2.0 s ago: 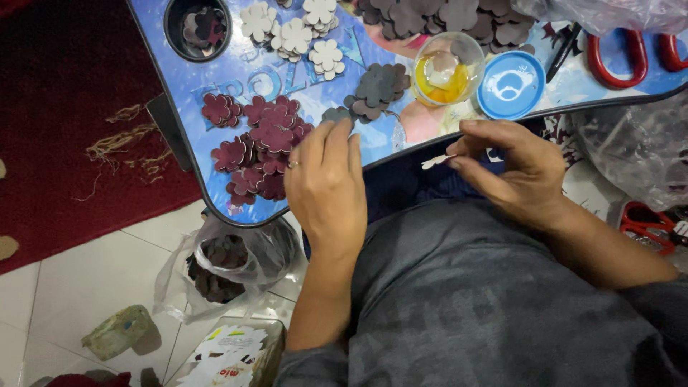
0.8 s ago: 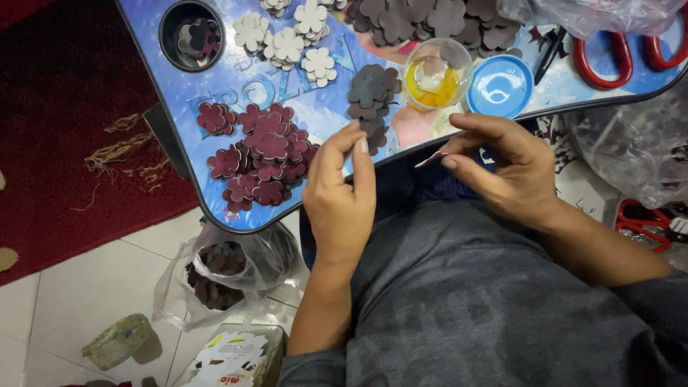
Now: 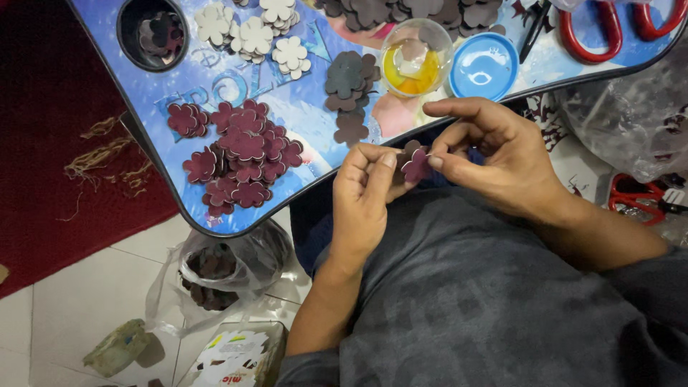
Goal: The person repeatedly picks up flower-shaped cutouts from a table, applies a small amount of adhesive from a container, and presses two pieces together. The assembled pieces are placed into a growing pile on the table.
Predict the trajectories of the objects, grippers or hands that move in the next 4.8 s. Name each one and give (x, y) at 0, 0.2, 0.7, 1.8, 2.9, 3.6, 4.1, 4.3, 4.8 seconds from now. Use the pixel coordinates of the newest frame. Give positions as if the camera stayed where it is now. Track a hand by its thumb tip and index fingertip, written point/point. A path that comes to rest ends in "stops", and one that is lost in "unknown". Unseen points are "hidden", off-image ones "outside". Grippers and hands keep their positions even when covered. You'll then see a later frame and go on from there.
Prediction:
maroon and white flower cutout: (416, 164) (416, 163) (414, 163) (411, 156) (412, 157) (405, 154) (408, 156) (408, 155) (370, 148)
left hand: (387, 157)/(397, 158) (387, 158)/(397, 158) (383, 159)/(397, 160) (404, 162)/(398, 149) (400, 155)/(393, 135) (400, 160)/(384, 130) (403, 162)/(390, 135) (405, 162)/(390, 133) (370, 152)/(348, 124)
right hand: (437, 162)/(429, 108) (436, 159)/(429, 107) (434, 157)/(427, 110) (425, 161)/(418, 107) (426, 155)/(414, 110) (437, 137)/(428, 105) (426, 159)/(418, 123) (426, 158)/(419, 122) (429, 150)/(422, 109)

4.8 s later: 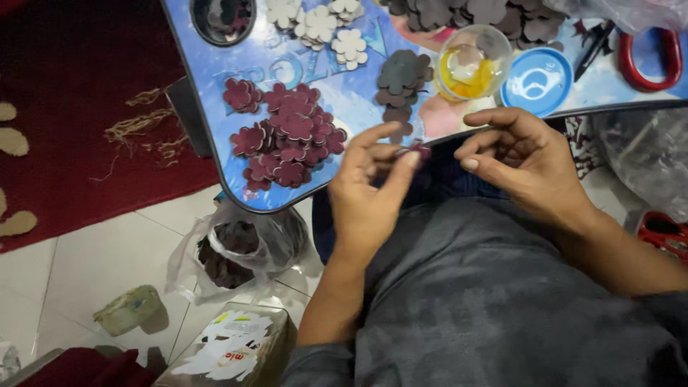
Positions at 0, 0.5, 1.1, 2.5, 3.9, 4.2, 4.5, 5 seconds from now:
maroon and white flower cutout: (413, 153) (430, 178) (412, 170) hidden hidden hidden hidden hidden
maroon and white flower cutout: (348, 45) (348, 45) (348, 45) (348, 45) (348, 45) (354, 44) (366, 57) (361, 69)
clear cup of yellow glue: (473, 62) (473, 62) (473, 62) (473, 62) (463, 68) (463, 69) (460, 71) (458, 73)
left hand: (413, 157)/(395, 127) (434, 186)/(418, 140) (408, 175)/(394, 138) (320, 161)/(299, 130) (382, 111)/(370, 90) (357, 43)/(342, 20) (367, 64)/(358, 45) (362, 73)/(356, 50)
right hand: (470, 163)/(469, 122) (453, 174)/(448, 120) (444, 178)/(445, 112) (421, 175)/(416, 117) (439, 113)/(457, 61) (446, 106)/(471, 55) (442, 108)/(468, 61) (438, 110)/(468, 72)

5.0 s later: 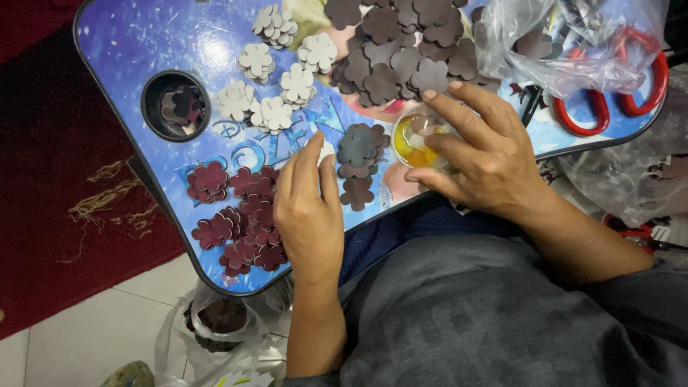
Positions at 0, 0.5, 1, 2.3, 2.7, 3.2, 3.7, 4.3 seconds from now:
maroon and white flower cutout: (326, 152) (343, 165) (367, 176) (413, 213) (422, 227) (435, 197) (427, 215) (426, 220)
dark brown flower cutout: (356, 193) (356, 193) (356, 193) (356, 193) (356, 193) (359, 194) (381, 205) (409, 218)
clear cup of yellow glue: (423, 139) (426, 154) stops
left hand: (328, 159)/(317, 137) (342, 170)/(337, 150) (362, 183)/(348, 156) (395, 217)/(379, 171) (397, 218)/(391, 179) (362, 204)/(338, 183) (368, 208)/(361, 202) (378, 220)/(381, 178)
right hand: (409, 177)/(432, 139) (416, 196)/(448, 140) (426, 225)/(458, 181) (453, 204)/(445, 195) (439, 219)/(446, 202) (454, 195)/(469, 168) (447, 210)/(455, 179) (445, 218)/(443, 166)

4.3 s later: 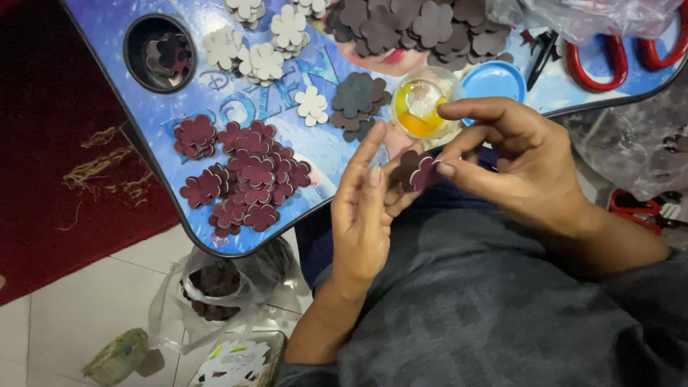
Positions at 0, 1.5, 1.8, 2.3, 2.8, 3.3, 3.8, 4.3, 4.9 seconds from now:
maroon and white flower cutout: (425, 172) (408, 179) (406, 178) (414, 181) (414, 180) (410, 181) (419, 184) (308, 168) hidden
left hand: (372, 170)/(378, 126) (406, 183)/(365, 129) (401, 181)/(357, 128) (410, 187)/(346, 128) (408, 186)/(343, 131) (408, 186)/(343, 128) (414, 193)/(348, 125) (315, 178)/(247, 142) (323, 112)/(310, 93)
right hand: (446, 168)/(446, 109) (428, 174)/(427, 115) (440, 176)/(435, 113) (435, 180)/(424, 125) (434, 179)/(424, 123) (431, 183)/(421, 127) (437, 184)/(420, 130) (444, 171)/(441, 107) (447, 137)/(454, 100)

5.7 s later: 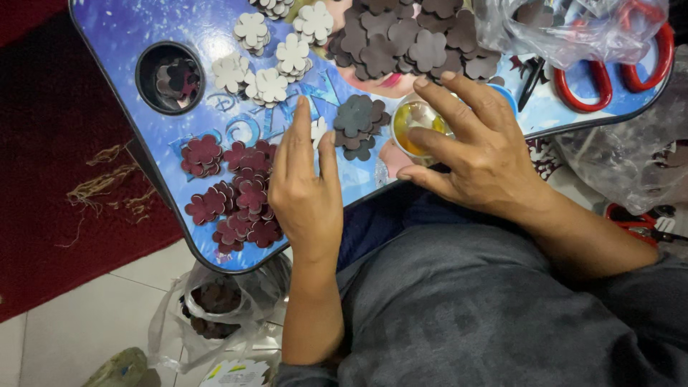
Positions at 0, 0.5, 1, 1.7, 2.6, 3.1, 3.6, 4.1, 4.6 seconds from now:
maroon and white flower cutout: (318, 132) (337, 150) (362, 158) (406, 181) (418, 197) (434, 183) (430, 183) (435, 207) (427, 201)
dark brown flower cutout: hidden hidden hidden hidden hidden hidden hidden (386, 169) (416, 193)
left hand: (328, 131)/(302, 98) (334, 154)/(324, 126) (354, 166)/(330, 123) (395, 190)/(360, 135) (401, 198)/(365, 140) (362, 142)/(355, 122) (354, 141)/(346, 124) (346, 184)/(378, 164) (395, 198)/(416, 186)
right hand: (400, 177)/(417, 134) (413, 188)/(448, 151) (429, 212)/(450, 176) (428, 191)/(414, 181) (436, 184)/(437, 162) (448, 180)/(456, 147) (446, 179)/(453, 147) (456, 204)/(454, 149) (446, 203)/(440, 137)

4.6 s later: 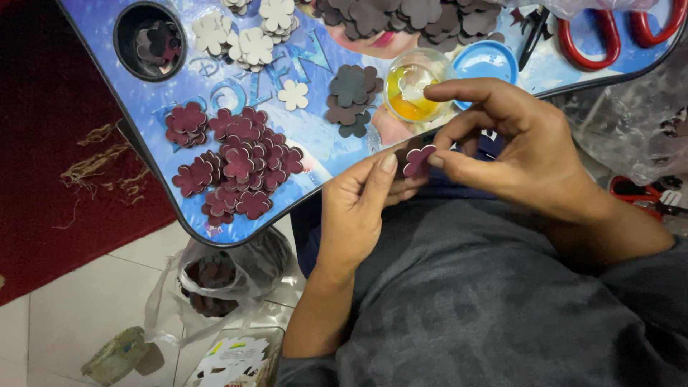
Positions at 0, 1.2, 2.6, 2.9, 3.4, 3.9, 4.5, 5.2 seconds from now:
maroon and white flower cutout: (418, 161) (416, 174) (405, 165) (403, 165) (401, 167) (313, 145) hidden hidden
left hand: (386, 162)/(409, 150) (394, 169)/(415, 166) (396, 167)/(403, 159) (395, 166)/(402, 158) (399, 169)/(383, 131) (309, 153)/(279, 133) (199, 178)/(100, 190) (318, 93)/(300, 73)
right hand: (439, 163)/(432, 92) (436, 172)/(412, 107) (426, 167)/(414, 105) (426, 167)/(414, 105) (425, 168)/(412, 107) (399, 188)/(382, 135) (395, 175)/(376, 127) (418, 148)/(422, 109)

